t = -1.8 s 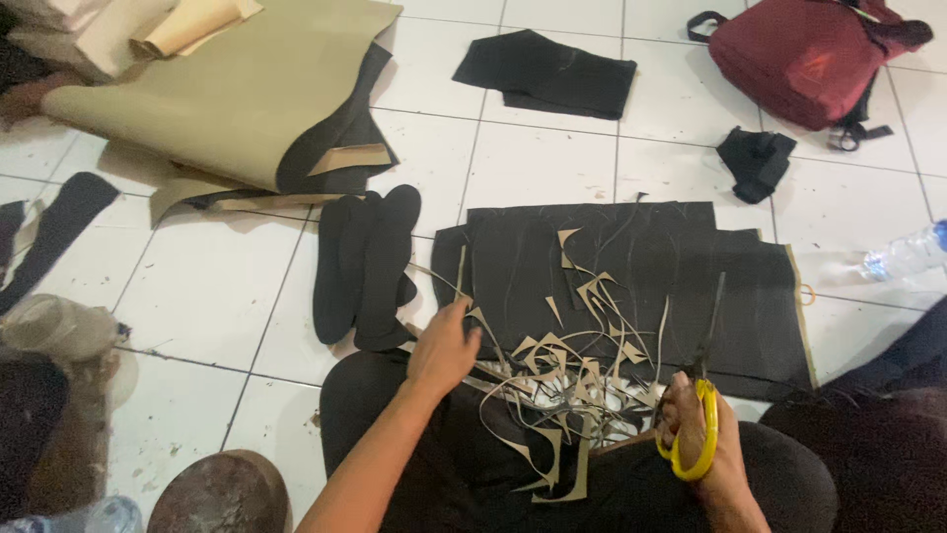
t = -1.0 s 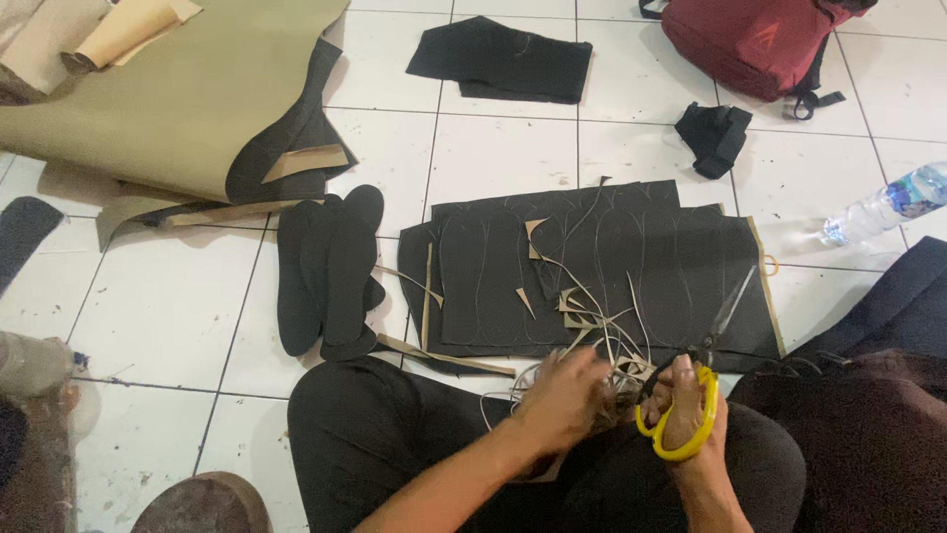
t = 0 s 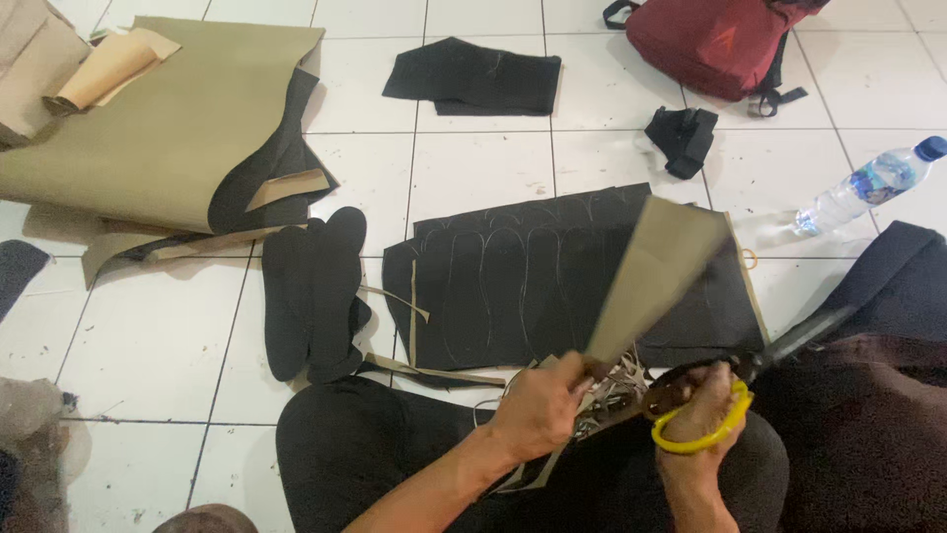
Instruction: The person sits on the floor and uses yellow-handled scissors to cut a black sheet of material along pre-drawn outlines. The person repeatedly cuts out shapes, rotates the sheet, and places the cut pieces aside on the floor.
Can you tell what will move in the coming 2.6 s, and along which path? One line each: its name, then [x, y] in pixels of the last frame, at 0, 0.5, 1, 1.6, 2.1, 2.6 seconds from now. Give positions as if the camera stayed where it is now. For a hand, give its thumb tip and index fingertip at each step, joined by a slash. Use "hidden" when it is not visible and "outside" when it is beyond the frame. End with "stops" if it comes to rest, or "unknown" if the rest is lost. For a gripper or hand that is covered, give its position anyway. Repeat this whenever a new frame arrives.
yellow-handled scissors: [735, 378] [628, 388] [516, 497] [517, 472] stops
black sheet with drawn outlines: [651, 274] [550, 285] [540, 289] [531, 296] [533, 297] [530, 308]
left hand: [574, 390]/[589, 372] [434, 366]/[421, 330] [441, 369]/[427, 309] [467, 397]/[448, 328] [470, 401]/[451, 331] [450, 391]/[446, 328]
right hand: [719, 373]/[686, 385] [607, 389]/[609, 408] [519, 525]/[510, 508] [510, 495]/[492, 503] [513, 483]/[523, 513] [517, 507]/[511, 472]

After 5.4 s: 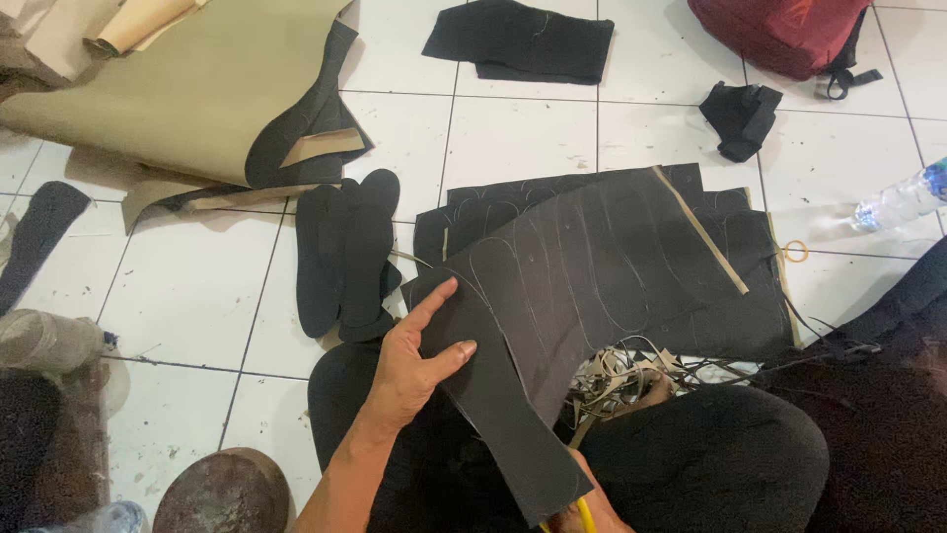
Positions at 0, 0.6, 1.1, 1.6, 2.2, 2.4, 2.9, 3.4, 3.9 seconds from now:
yellow-handled scissors: hidden hidden [546, 429] [544, 416] [508, 403] [502, 436] [564, 417] [541, 449] [546, 446]
black sheet with drawn outlines: [577, 281] [586, 264] [582, 265] [574, 263] [558, 267] stops
black insole cutout: hidden hidden hidden hidden [434, 421] [440, 410] [482, 329] [450, 289] [451, 292]
left hand: [472, 351]/[459, 292] [477, 364]/[466, 302] [471, 371]/[464, 307] [472, 387]/[470, 321] [438, 415]/[453, 356] [436, 388]/[433, 355] [503, 395]/[493, 341] [494, 369]/[479, 316] [496, 372]/[482, 318]

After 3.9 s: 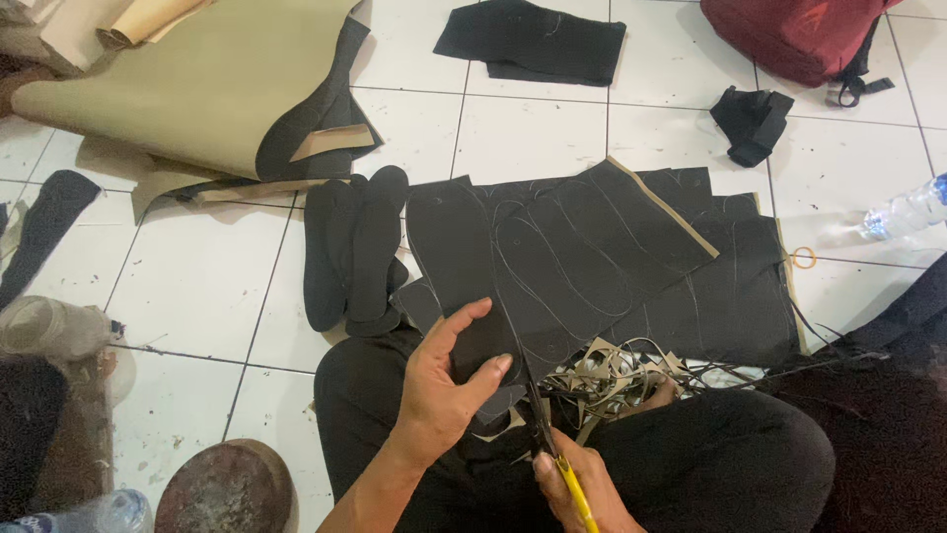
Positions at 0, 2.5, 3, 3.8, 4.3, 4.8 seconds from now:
yellow-handled scissors: [550, 441] [586, 492] [579, 459] [567, 402] [579, 426] [577, 425]
black insole cutout: [462, 284] [512, 362] [518, 381] [532, 398] [525, 397] [516, 404]
left hand: [505, 365]/[491, 311] [519, 383]/[500, 317] [503, 367]/[495, 314] [523, 386]/[523, 336] [522, 391]/[524, 340] [510, 395]/[517, 348]
right hand: [537, 457]/[529, 471] [610, 473]/[617, 469] unknown

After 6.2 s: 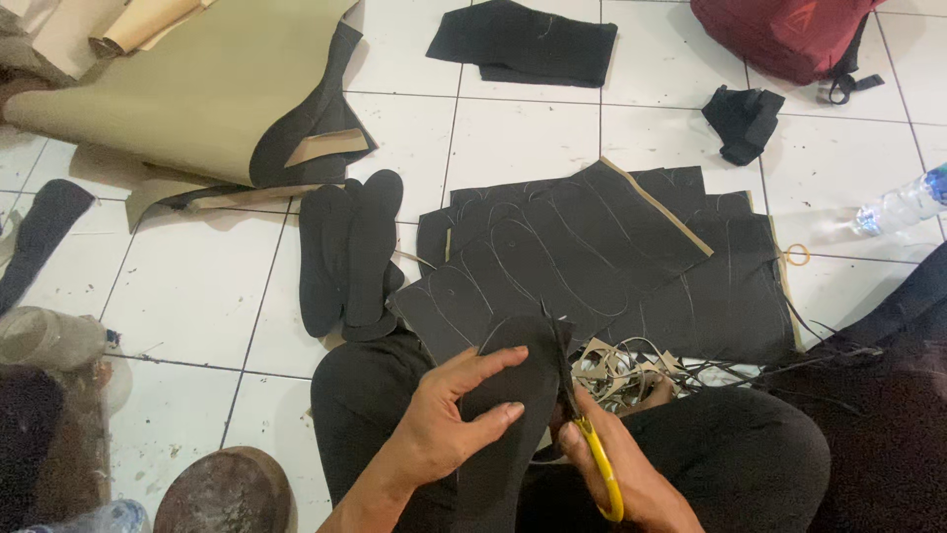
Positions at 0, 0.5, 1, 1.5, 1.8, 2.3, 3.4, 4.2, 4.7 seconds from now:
yellow-handled scissors: [579, 412] [584, 411] [589, 417] [601, 429] [605, 397] [621, 369] [576, 410] [583, 418] [582, 427]
black insole cutout: [500, 429] [487, 431] [456, 436] [435, 441] [461, 458] [505, 357] [462, 316] [448, 292] [448, 288]
left hand: [519, 415]/[526, 361] [511, 414]/[525, 359] [494, 413]/[516, 364] [479, 420]/[510, 373] [502, 455]/[540, 394] [535, 427]/[543, 412] [543, 366]/[527, 336] [522, 372]/[512, 312] [506, 368]/[506, 312]
right hand: [563, 429]/[550, 388] [571, 425]/[566, 435] [576, 434]/[595, 452] [587, 447]/[609, 462] [596, 420]/[591, 438] [580, 381]/[586, 398] [568, 430]/[548, 437] [572, 434]/[553, 444] [569, 446]/[578, 462]

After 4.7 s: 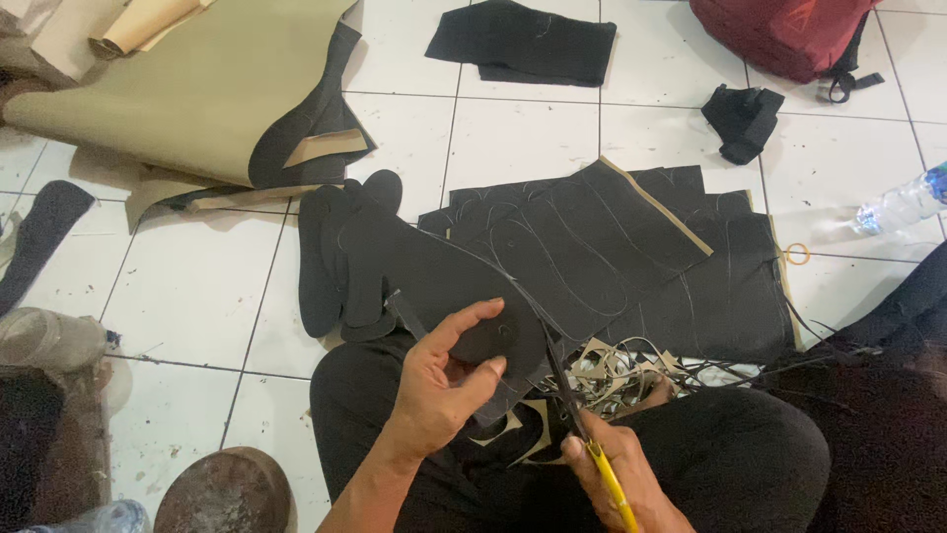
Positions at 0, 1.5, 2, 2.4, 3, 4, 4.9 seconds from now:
yellow-handled scissors: [580, 426] [567, 424] [571, 423] [562, 438] [569, 434] [582, 443] [582, 437]
black insole cutout: [444, 289] [465, 295] [471, 300] [465, 321] [490, 342] [515, 384] [530, 411]
left hand: [502, 368]/[503, 312] [509, 380]/[497, 318] [507, 388]/[505, 326] [476, 353]/[468, 295] [501, 372]/[495, 308] [514, 373]/[505, 309] [522, 381]/[517, 319]
right hand: [567, 445]/[576, 461] [550, 444]/[535, 438] [558, 439]/[563, 454] [544, 457]/[554, 470] [550, 439]/[558, 455] [549, 443]/[540, 445] [548, 443]/[544, 432]

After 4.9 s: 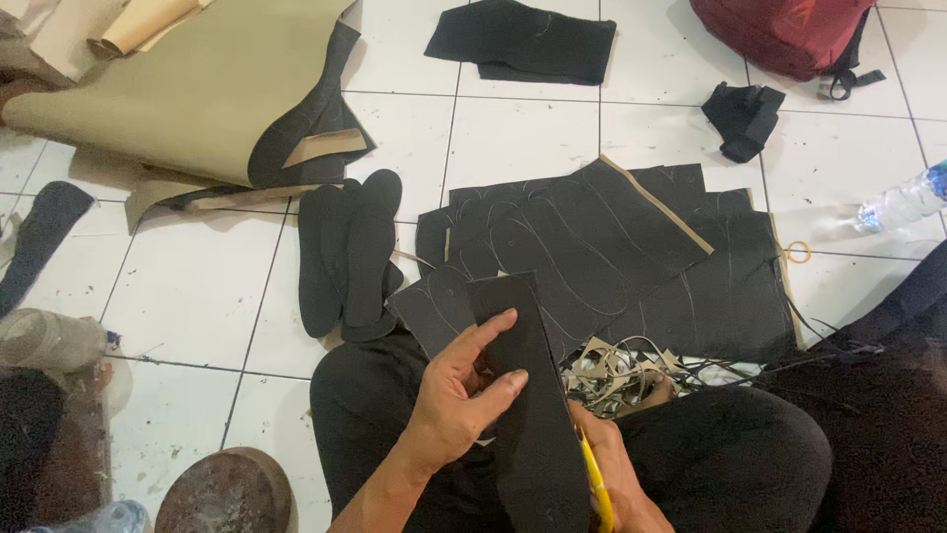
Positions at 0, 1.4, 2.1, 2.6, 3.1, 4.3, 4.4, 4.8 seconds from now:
yellow-handled scissors: [582, 437] [587, 405] [586, 413] [586, 420] [573, 404] [565, 411] stops
black insole cutout: [530, 412] [515, 437] [461, 437] [429, 431] [445, 377] [435, 359] [436, 357] [439, 346]
left hand: [521, 381]/[516, 319] [529, 404]/[542, 351] [494, 403]/[521, 361] [480, 398]/[513, 365] [518, 418]/[486, 339] [534, 362]/[512, 329] stops
right hand: [548, 443]/[544, 432] [570, 414]/[544, 390] [574, 427]/[575, 438] [572, 434]/[600, 452] [563, 421]/[566, 453] [548, 425]/[531, 409] [546, 420]/[532, 406] [552, 429]/[529, 407]

